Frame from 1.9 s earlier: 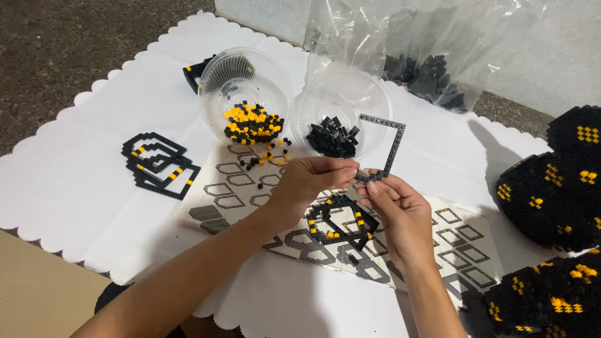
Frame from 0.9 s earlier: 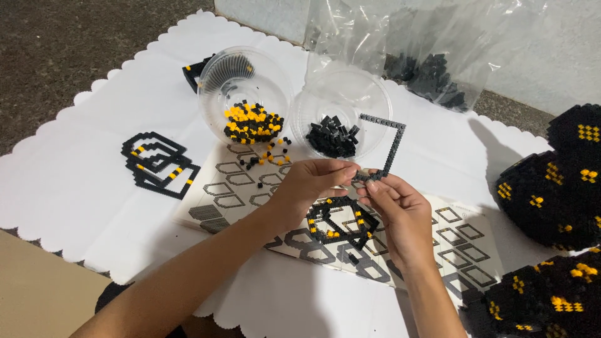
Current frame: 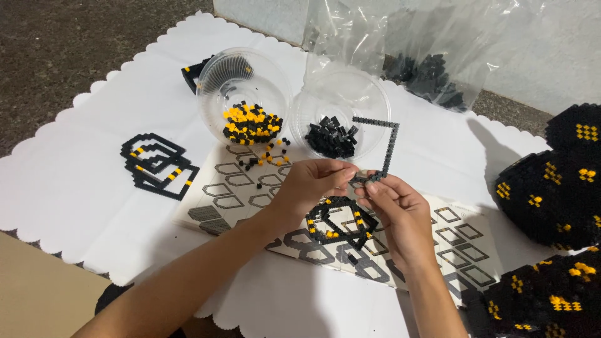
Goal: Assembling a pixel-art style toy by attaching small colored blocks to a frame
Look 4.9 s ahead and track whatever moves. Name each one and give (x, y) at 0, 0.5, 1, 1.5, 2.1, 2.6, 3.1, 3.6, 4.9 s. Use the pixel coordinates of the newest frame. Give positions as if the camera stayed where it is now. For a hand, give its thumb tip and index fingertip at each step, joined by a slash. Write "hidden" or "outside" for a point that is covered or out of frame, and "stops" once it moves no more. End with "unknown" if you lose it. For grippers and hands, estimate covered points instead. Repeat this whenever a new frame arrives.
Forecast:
open black block frame: (392, 144) (393, 144) (395, 145) (391, 144) (393, 146) (392, 150) (441, 141) (529, 141) (392, 190)
bunch of black and yellow block frames: (340, 222) (340, 222) (340, 222) (340, 222) (340, 222) (340, 222) (353, 226) (423, 236) (459, 250)
small wooden mallet: hidden hidden hidden hidden hidden hidden hidden (344, 194) (362, 194)
left hand: (352, 171)/(354, 166) (356, 170)/(357, 168) (354, 172)/(355, 167) (353, 171)/(355, 170) (355, 171)/(356, 170) (353, 169)/(356, 169) (347, 215)/(358, 198) (400, 215)/(425, 213) (352, 193)/(351, 192)
right hand: (372, 189)/(369, 177) (372, 189)/(369, 179) (374, 188)/(370, 180) (372, 188)/(369, 181) (372, 189)/(370, 183) (369, 190)/(367, 183) (412, 178)/(413, 172) (479, 168)/(489, 172) (373, 217)/(376, 200)

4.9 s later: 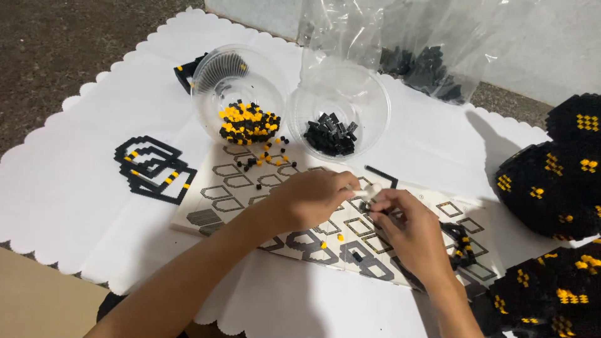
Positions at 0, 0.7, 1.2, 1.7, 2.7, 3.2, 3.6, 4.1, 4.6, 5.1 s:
open black block frame: (393, 187) (398, 191) (400, 191) (402, 193) (391, 187) (396, 187) (399, 193) (403, 182) (412, 178) (413, 178)
small wooden mallet: (362, 192) (375, 192) (382, 191) (368, 185) (285, 187) stops
left hand: (352, 192)/(351, 191) (357, 212)/(359, 210) (367, 189)/(369, 199) (350, 188)/(357, 187) (368, 213)/(369, 214) (363, 204)/(364, 200) (359, 201)/(359, 200) (364, 204)/(366, 201) stops
right hand: (374, 215)/(376, 198) (379, 223)/(380, 200) (382, 229)/(385, 201) (382, 228)/(383, 201) (378, 225)/(377, 198) (371, 225)/(371, 202) (370, 227)/(370, 205) (373, 221)/(384, 182) (377, 219)/(402, 174) (375, 219)/(404, 173)

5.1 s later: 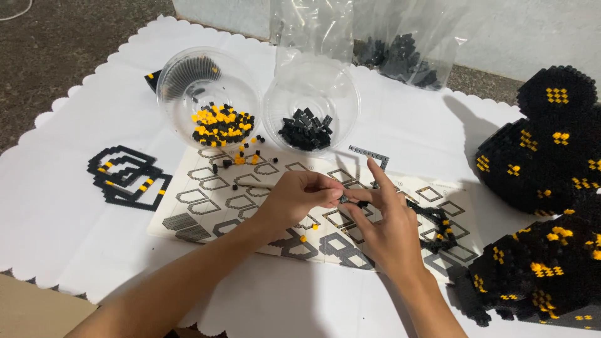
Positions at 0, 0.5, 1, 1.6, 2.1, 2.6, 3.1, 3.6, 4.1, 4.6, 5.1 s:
open black block frame: (384, 165) (388, 167) (386, 173) (387, 169) (385, 170) (386, 170) (391, 174) (392, 174) (389, 174) stops
right hand: (350, 209)/(373, 161) (348, 209)/(376, 159) (347, 209)/(415, 152) (349, 206)/(423, 154) (347, 207)/(418, 153) (350, 206)/(414, 156) (348, 207)/(416, 156) (348, 207)/(418, 154) (346, 206)/(413, 153) (349, 208)/(411, 155) (347, 210)/(403, 158)

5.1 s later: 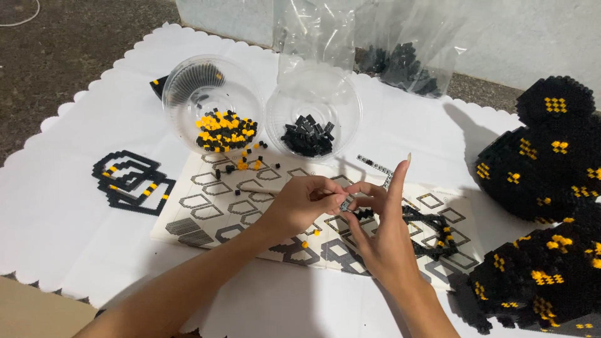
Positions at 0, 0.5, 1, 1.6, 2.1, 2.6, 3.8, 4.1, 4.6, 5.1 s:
open black block frame: (388, 179) (388, 175) (384, 175) (389, 174) (385, 184) (378, 183) (382, 186) (391, 190) stops
small wooden mallet: (258, 190) (258, 190) (258, 190) (258, 190) (307, 196) (345, 187) (339, 193) (333, 194) stops
left hand: (343, 197)/(339, 208) (344, 195)/(348, 195) (342, 190)/(347, 192) (344, 193)/(351, 190) (307, 191)/(309, 181) (325, 188)/(326, 189) (331, 195)/(333, 182) (324, 189)/(326, 171) (274, 162)/(273, 148) (206, 163)/(216, 163)
right hand: (348, 215)/(404, 164) (351, 211)/(411, 162) (352, 204)/(420, 158) (382, 187)/(376, 175) (372, 199)/(383, 190) (360, 217)/(366, 196) (363, 221)/(366, 194) (369, 219)/(365, 194) (352, 214)/(352, 198) (356, 212)/(355, 196)

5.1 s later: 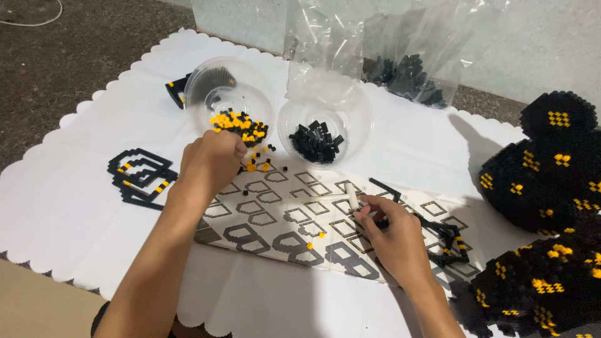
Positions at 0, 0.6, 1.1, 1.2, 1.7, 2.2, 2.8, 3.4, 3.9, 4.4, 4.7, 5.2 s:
loose black and yellow blocks: (257, 164) (267, 165) (274, 163) (275, 163) (257, 168) (257, 168) (273, 172) (267, 171) (267, 171) (278, 174) (283, 169) hidden
left hand: (219, 162)/(229, 162) (248, 155)/(258, 164) (258, 157)/(266, 163) (258, 157)/(263, 166) (241, 117)/(246, 112) (246, 170)/(247, 171) (249, 178)/(267, 180) (235, 112)/(240, 102) (239, 192)/(249, 193) (267, 173)/(273, 175) (279, 172)/(286, 173) (263, 181)/(272, 181)

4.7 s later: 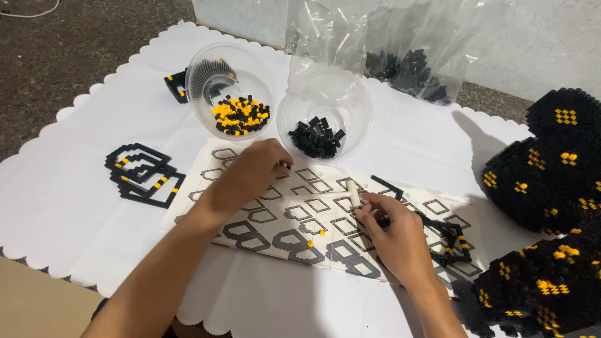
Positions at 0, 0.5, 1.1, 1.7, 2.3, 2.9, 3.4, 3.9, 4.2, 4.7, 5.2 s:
open black block frame: (399, 195) (399, 195) (399, 196) (400, 196) (397, 192) (409, 199) (397, 195) (410, 172) (412, 172) (403, 168) (404, 166)
small wooden mallet: (341, 193) (341, 193) (341, 193) (341, 193) (341, 193) (341, 193) (340, 196) (287, 197) stops
left hand: (280, 168)/(288, 169) (263, 177)/(273, 177) (251, 137)/(266, 140) (315, 248)/(328, 228) (306, 197)/(308, 195) (317, 190)/(320, 182) (315, 199)/(319, 194) (366, 213)/(366, 206) (366, 207)/(361, 201) (356, 193)/(357, 189) (353, 190)/(356, 186)
right hand: (361, 213)/(362, 199) (363, 214)/(363, 199) (363, 212)/(363, 199) (364, 215)/(362, 198) (393, 206)/(390, 191) (388, 205)/(412, 186) (403, 204)/(413, 188) (405, 187)/(411, 178) (405, 187)/(413, 180) (395, 193)/(407, 167) (373, 202)/(374, 183)

